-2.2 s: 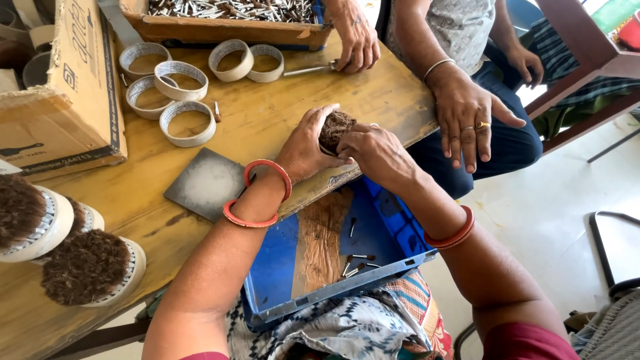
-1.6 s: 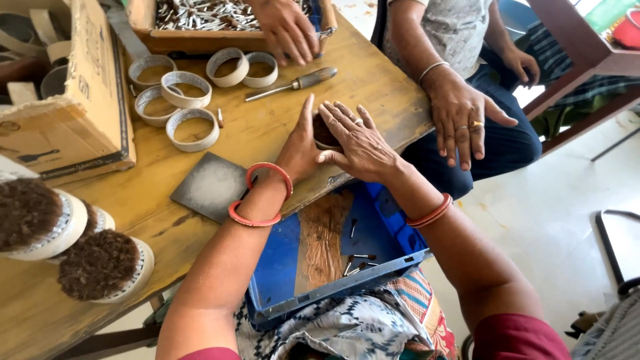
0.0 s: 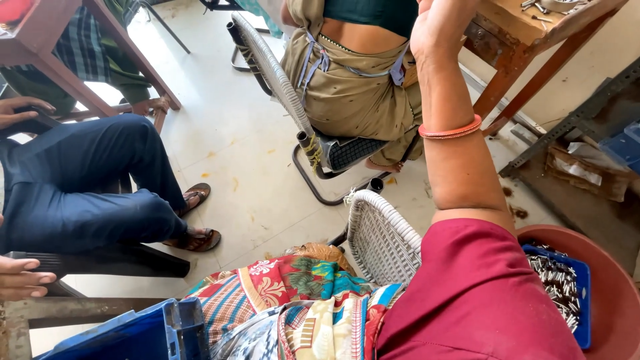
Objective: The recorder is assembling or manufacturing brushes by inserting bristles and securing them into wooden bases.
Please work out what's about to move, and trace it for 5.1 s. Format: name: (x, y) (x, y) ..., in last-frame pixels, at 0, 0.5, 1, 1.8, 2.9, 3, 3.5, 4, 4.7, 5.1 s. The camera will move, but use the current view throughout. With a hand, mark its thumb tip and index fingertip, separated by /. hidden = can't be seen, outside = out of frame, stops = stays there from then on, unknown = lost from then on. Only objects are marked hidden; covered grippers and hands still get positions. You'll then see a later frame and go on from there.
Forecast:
round blue basin of brush heads: hidden hidden hidden (478, 65) (350, 81) (233, 140) outside outside outside hidden
rectangular blue plastic crate: (135, 335) (135, 335) (162, 321) outside stops

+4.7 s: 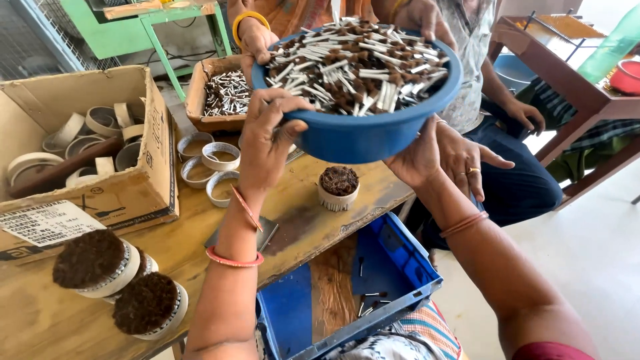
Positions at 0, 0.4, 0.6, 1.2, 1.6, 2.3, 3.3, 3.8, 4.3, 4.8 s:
ring packed with brown brush heads: (338, 187) (338, 187) (338, 187) (346, 184) (350, 179) (341, 177) (337, 181) (337, 185) (340, 186) (341, 189)
round blue basin of brush heads: (356, 88) (274, 87) stops
rectangular blue plastic crate: (342, 285) (342, 285) (349, 284) (359, 294) (353, 290) stops
left hand: (310, 127)/(311, 110) (302, 147)/(298, 125) (372, 237)/(369, 221) (360, 208)/(328, 148) (364, 204)/(334, 142) (355, 200)/(308, 144) (338, 199)/(331, 164) (335, 207)/(324, 165) (350, 212)/(347, 169) (347, 213)/(349, 169)
right hand: (434, 110)/(385, 112) (370, 181)/(360, 191) (375, 290)/(386, 300) (380, 334)/(391, 337) (381, 228)/(380, 201) (349, 171)/(366, 119) (345, 199)/(336, 153) (346, 204)/(341, 155) (354, 204)/(338, 184) (350, 205)/(330, 186)

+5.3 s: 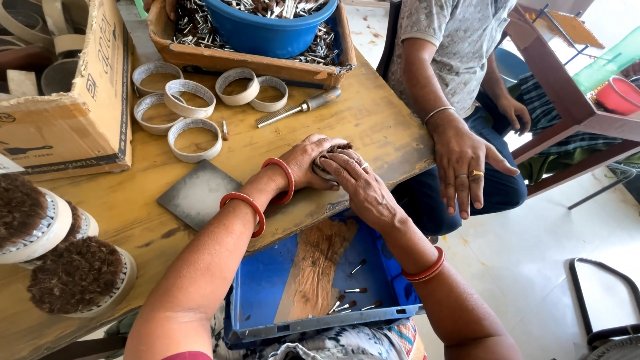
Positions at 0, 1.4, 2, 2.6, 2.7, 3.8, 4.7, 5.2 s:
ring packed with brown brush heads: (332, 162) (331, 156) (331, 156) (333, 157) (333, 156) (334, 155) (336, 148) (328, 147)
small brush head with metal ferrule: (358, 266) hidden hidden (348, 188) (344, 174) hidden hidden hidden
small brush head with metal ferrule: (355, 290) (355, 290) (355, 290) (355, 290) (355, 290) (355, 290) (351, 258) (349, 234)
left hand: (335, 190)/(345, 142) (341, 185)/(317, 108) (340, 187)/(320, 111) (339, 188)/(328, 110) (339, 189)/(332, 110) (343, 184)/(323, 107) (347, 175)/(325, 119) (343, 176)/(313, 102)
right hand: (350, 186)/(323, 160) (345, 272)/(328, 245) (353, 272)/(354, 265) (359, 193)/(353, 186) (353, 176)/(353, 169) (334, 174)/(338, 148) (357, 290)/(354, 276) (357, 232)/(349, 228)

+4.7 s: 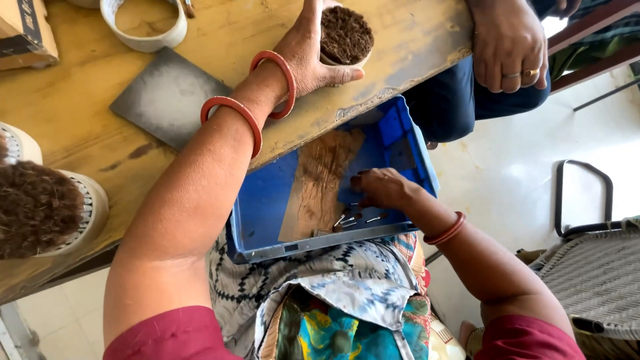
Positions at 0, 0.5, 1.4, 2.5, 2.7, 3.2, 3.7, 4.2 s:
ring packed with brown brush heads: (345, 37) (336, 36) (336, 45) (326, 39) (316, 43) (322, 57) (313, 60) (322, 56)
small brush head with metal ferrule: (361, 180) (359, 152) (348, 69) hidden hidden hidden hidden hidden
left hand: (358, 77)/outside (353, 79)/outside (352, 87)/outside (316, 68)/(317, 4) (305, 74)/(312, 4) (298, 79)/(295, 24) (284, 86)/(308, 17) (303, 84)/(287, 40)
right hand: (361, 208)/(359, 194) (371, 151)/(361, 146) (362, 60)/(360, 49) (335, 70)/outside (323, 80)/outside (344, 81)/(353, 12) (320, 95)/(320, 3) (348, 80)/(344, 22)

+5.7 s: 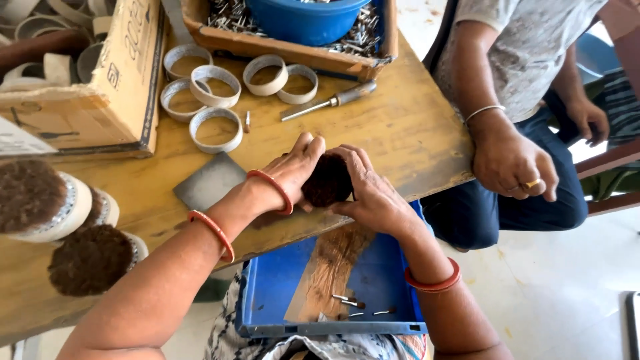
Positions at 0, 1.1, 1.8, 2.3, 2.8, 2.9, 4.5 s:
ring packed with brown brush heads: (328, 180) (353, 210) stops
clump of loose brown bristles: hidden hidden hidden (339, 287) (357, 282) (361, 276) hidden
left hand: (306, 206)/(320, 144) (364, 247)/(369, 240) (310, 261)/(311, 235) (322, 272)/(336, 236) (336, 258)/(343, 254) (337, 257)/(342, 255) unknown
right hand: (329, 211)/(331, 149) (337, 245)/(338, 237) (378, 227)/(379, 227) (366, 254)/(365, 246) (360, 244)/(357, 235) (361, 248)/(356, 235) (342, 296)/(335, 286)

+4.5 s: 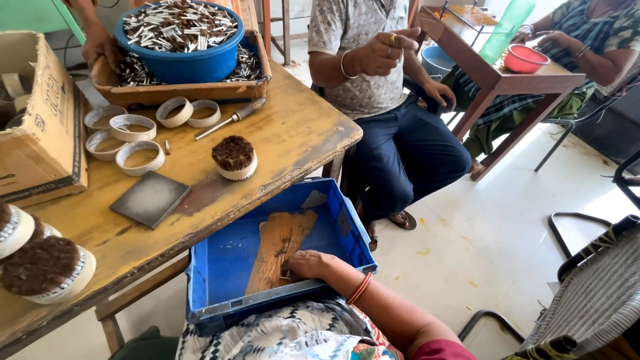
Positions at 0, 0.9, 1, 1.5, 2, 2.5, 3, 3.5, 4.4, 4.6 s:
ring packed with brown brush heads: (234, 157) (234, 157) (234, 157) (234, 157) (234, 157) (234, 157) (229, 150) (150, 179) (221, 154) (162, 180)
rectangular blue plastic crate: (278, 250) (276, 246) (277, 250) (286, 244) (282, 250) (286, 244) (288, 245) (286, 247) (293, 249) (291, 248)
right hand: (291, 280)/(283, 276) (270, 219)/(267, 187) (278, 213)/(276, 181) (283, 209)/(282, 175) (279, 209)/(281, 178) (284, 210)/(282, 178) (286, 210)/(283, 177) (284, 214)/(280, 182) (267, 207)/(262, 202) (272, 209)/(273, 195)

